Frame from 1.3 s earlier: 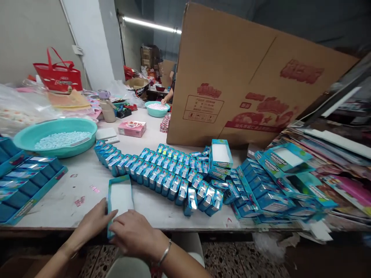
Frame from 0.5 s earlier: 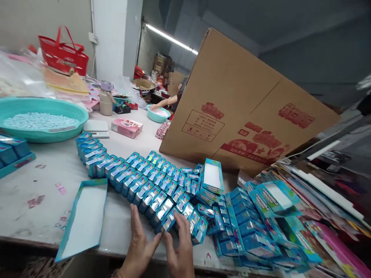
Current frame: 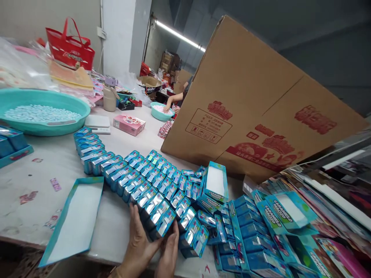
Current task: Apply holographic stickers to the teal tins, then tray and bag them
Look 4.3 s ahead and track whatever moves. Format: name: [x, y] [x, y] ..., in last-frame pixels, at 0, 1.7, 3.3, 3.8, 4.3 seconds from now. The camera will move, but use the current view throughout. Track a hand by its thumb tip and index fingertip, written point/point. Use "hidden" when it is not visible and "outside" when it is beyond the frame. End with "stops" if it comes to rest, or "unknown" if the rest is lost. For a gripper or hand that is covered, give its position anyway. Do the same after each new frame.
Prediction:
row of teal tins: [152, 210] [142, 220] [74, 205] [79, 199] [74, 203]
left hand: [162, 228]/[135, 206] [150, 240]/[119, 216] [62, 240]/[37, 188] [70, 230]/[62, 197] [62, 234]/[51, 193]
right hand: [174, 232]/[175, 219] [165, 197]/[148, 193] [89, 179]/[97, 170] [92, 188]/[97, 178] [86, 201]/[102, 183]

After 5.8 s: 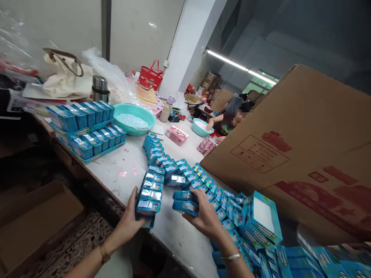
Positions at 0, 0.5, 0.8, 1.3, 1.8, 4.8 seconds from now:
teal display tray: [147, 219] [140, 219] [137, 220] [137, 218] [147, 216] [117, 164]
teal display tray: [265, 216] [265, 216] [265, 216] [265, 216] [265, 216] [136, 189]
row of teal tins: [151, 190] [154, 186] [154, 183] [152, 180] [157, 179] [119, 148]
teal tin: [185, 197] [150, 213] [141, 206] [147, 205] [150, 205] [96, 158]
teal tin: [185, 208] [148, 229] [139, 222] [150, 224] [194, 223] [194, 223]
left hand: [144, 215]/[136, 189] [140, 206]/[141, 192] [134, 209]/[139, 196] [142, 216]/[143, 195] [150, 211]/[149, 196] [135, 180]/[131, 171]
right hand: [186, 214]/[189, 193] [156, 237]/[155, 204] [147, 229]/[143, 199] [157, 236]/[150, 216] [171, 229]/[174, 204] [140, 223]/[144, 207]

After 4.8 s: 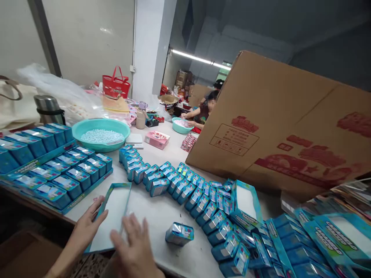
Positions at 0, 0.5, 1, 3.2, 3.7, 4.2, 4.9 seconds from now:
teal display tray: [111, 216] [103, 223] [103, 223] [103, 223] [103, 223] [103, 223] [108, 219]
teal tin: [180, 233] [162, 212] [155, 195] hidden hidden hidden hidden
row of teal tins: [134, 168] [134, 168] [135, 168] [148, 198] [111, 198] [114, 199] [118, 189]
pair of teal tins: hidden hidden hidden hidden [149, 178] [149, 178] [140, 194]
left hand: [108, 206]/[104, 196] [135, 183]/[126, 178] [134, 162]/[125, 162] [129, 180]/[141, 175] [97, 175]/[116, 175] [89, 184]/[104, 178] [114, 206]/[108, 191]
right hand: [120, 256]/[121, 235] [171, 217]/[166, 202] [159, 202]/[150, 171] [165, 184]/[160, 176] unknown

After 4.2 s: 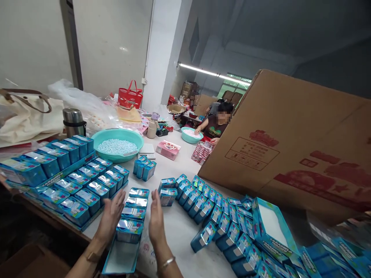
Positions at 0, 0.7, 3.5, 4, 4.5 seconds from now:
teal display tray: [123, 251] [133, 236] hidden hidden hidden
teal display tray: [272, 225] [272, 225] [293, 227] [209, 222] [136, 219]
row of teal tins: [133, 213] [137, 202] hidden hidden hidden
pair of teal tins: [168, 192] [163, 210] hidden hidden hidden
row of teal tins: hidden hidden outside outside [263, 277]
left hand: [112, 197]/[123, 189] [134, 221]/[127, 203] [300, 241]/[302, 245] unknown

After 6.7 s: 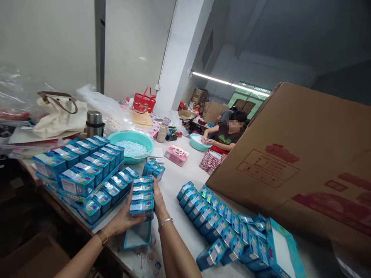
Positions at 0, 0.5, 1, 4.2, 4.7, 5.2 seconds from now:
teal display tray: [284, 251] [284, 251] [284, 251] [289, 255] [147, 231] [143, 236]
teal display tray: hidden hidden hidden outside [193, 272] outside
left hand: [146, 214]/[134, 185] [145, 210]/[138, 186] [208, 277]/[193, 237] outside [126, 268]/[134, 265] [224, 236]/[198, 223]

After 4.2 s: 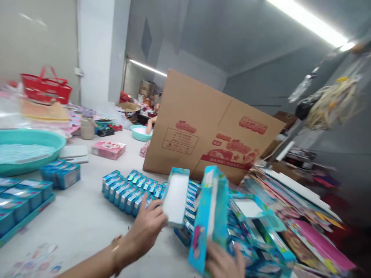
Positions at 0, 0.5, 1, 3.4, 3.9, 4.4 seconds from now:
teal display tray: [176, 197] [35, 250] [13, 258] stops
teal display tray: [209, 218] [67, 256] [48, 258] [48, 258] [48, 258] [52, 270]
row of teal tins: [132, 198] [132, 198] [129, 201] [79, 233] [82, 236] [89, 227]
left hand: [160, 222]/[165, 227] outside [132, 207]/[114, 208] [59, 210]/[84, 201] [44, 239]/[67, 224] [80, 249]/[72, 227]
right hand: [201, 261]/[193, 254] outside [155, 200]/[150, 196] [105, 203]/[100, 198] [95, 248]/[116, 216] unknown

